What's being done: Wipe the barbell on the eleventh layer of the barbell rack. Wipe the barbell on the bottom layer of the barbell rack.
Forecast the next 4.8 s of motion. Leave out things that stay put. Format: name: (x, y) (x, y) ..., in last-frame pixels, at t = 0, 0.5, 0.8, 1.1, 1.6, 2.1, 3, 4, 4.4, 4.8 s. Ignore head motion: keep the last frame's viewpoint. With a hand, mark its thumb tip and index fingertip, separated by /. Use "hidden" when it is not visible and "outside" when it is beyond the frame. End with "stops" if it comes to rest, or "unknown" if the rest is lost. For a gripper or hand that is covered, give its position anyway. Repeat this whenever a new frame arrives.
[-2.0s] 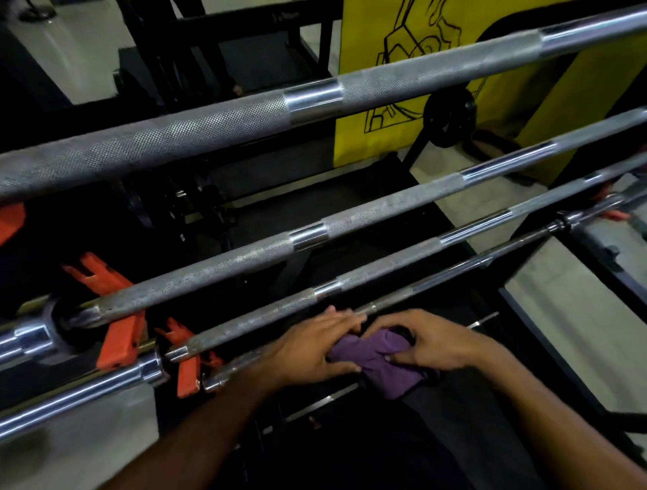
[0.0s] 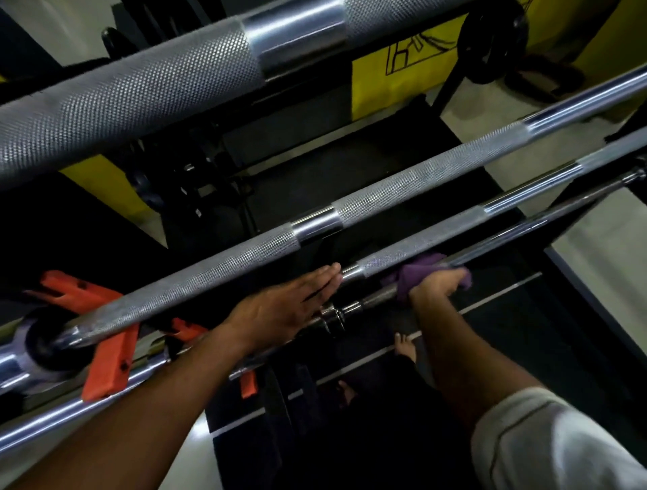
purple towel: hidden hidden hidden (398, 292) (415, 350) (486, 449) outside outside outside outside

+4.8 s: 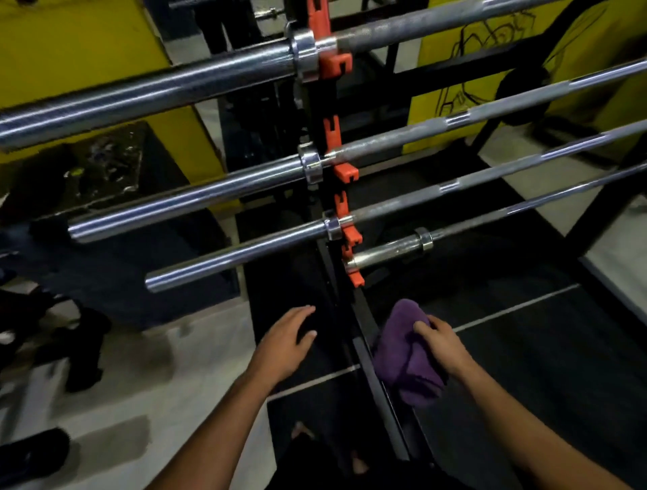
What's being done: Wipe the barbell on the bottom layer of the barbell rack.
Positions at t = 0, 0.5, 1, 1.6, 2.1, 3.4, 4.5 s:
purple towel: (406, 354) (433, 269) (397, 243) (394, 240) (363, 261) (388, 269) (427, 268)
left hand: (313, 329)/(313, 304) (329, 243)/(341, 219) (327, 236)/(340, 220) (316, 235)/(342, 216) (321, 233)/(340, 217) (321, 237)/(341, 216) (328, 234)/(341, 212)
right hand: (413, 325)/(409, 326) (424, 258)/(434, 255) (392, 242)/(397, 244) (388, 240)/(394, 234) (366, 251)/(370, 243) (413, 252)/(402, 248) (442, 256)/(441, 253)

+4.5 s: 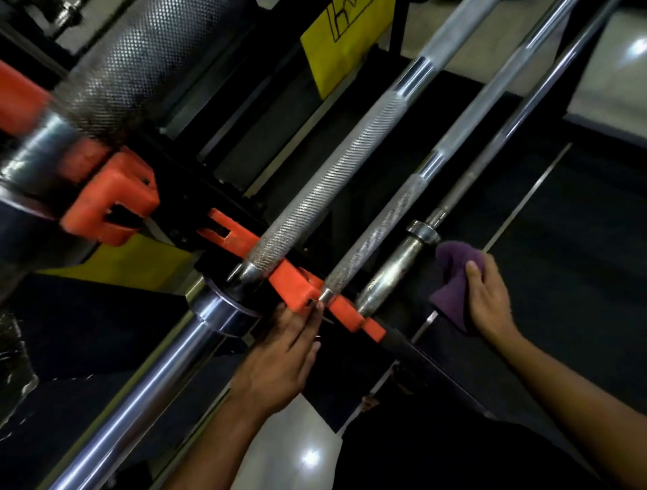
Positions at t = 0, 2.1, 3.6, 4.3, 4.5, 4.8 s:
purple towel: (455, 283) (460, 224) (430, 304) (496, 435) outside outside
left hand: (315, 341)/(315, 300) (362, 259)/(379, 217) (367, 258)/(383, 223) (391, 314)/(403, 278) (408, 404)/(424, 370) outside
right hand: (467, 260)/(461, 252) (397, 246)/(397, 241) (430, 267)/(416, 272) (487, 388)/(497, 389) outside outside

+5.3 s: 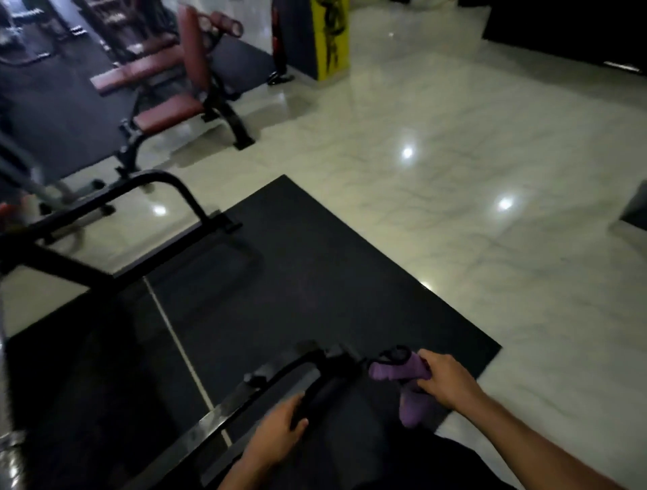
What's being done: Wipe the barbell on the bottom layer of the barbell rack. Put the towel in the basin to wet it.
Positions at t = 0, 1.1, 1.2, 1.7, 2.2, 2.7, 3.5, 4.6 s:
purple towel: (402, 382) (449, 191) (439, 164) (418, 111) (385, 71) (374, 41) outside outside
left hand: (307, 422)/(303, 393) (377, 204)/(372, 200) (372, 185)/(367, 181) (359, 133)/(355, 132) (338, 102)/(334, 103) (330, 60)/(328, 61) (338, 5)/(335, 6) outside
right hand: (414, 384)/(422, 375) (453, 183)/(462, 190) (447, 160)/(456, 164) (421, 107)/(426, 110) (390, 66)/(393, 70) (376, 40)/(380, 38) outside outside

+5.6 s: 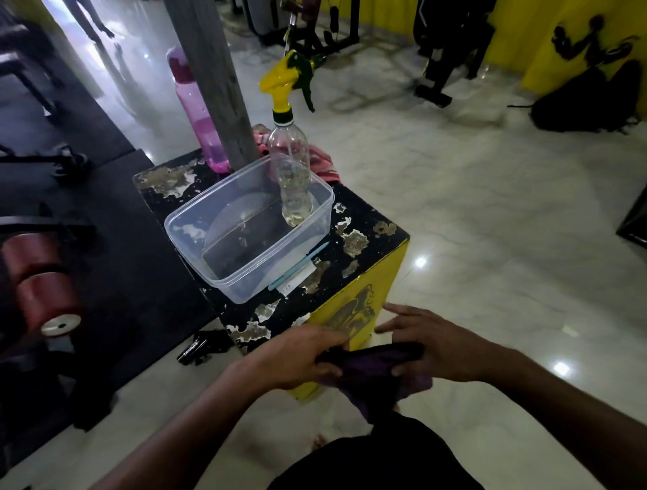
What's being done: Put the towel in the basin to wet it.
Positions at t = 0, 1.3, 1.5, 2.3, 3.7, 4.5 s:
purple towel: (374, 376) (318, 349) (291, 348) (293, 300) (203, 206) (256, 245)
left hand: (342, 371)/(343, 356) (319, 330)/(338, 309) (306, 273)/(320, 249) (221, 277)/(229, 265) (188, 223)/(186, 218) (236, 249)/(229, 221)
right hand: (389, 367)/(396, 356) (368, 345)/(349, 299) (319, 331)/(318, 322) (330, 243)/(319, 233) (251, 186)/(228, 182) (262, 232)/(234, 222)

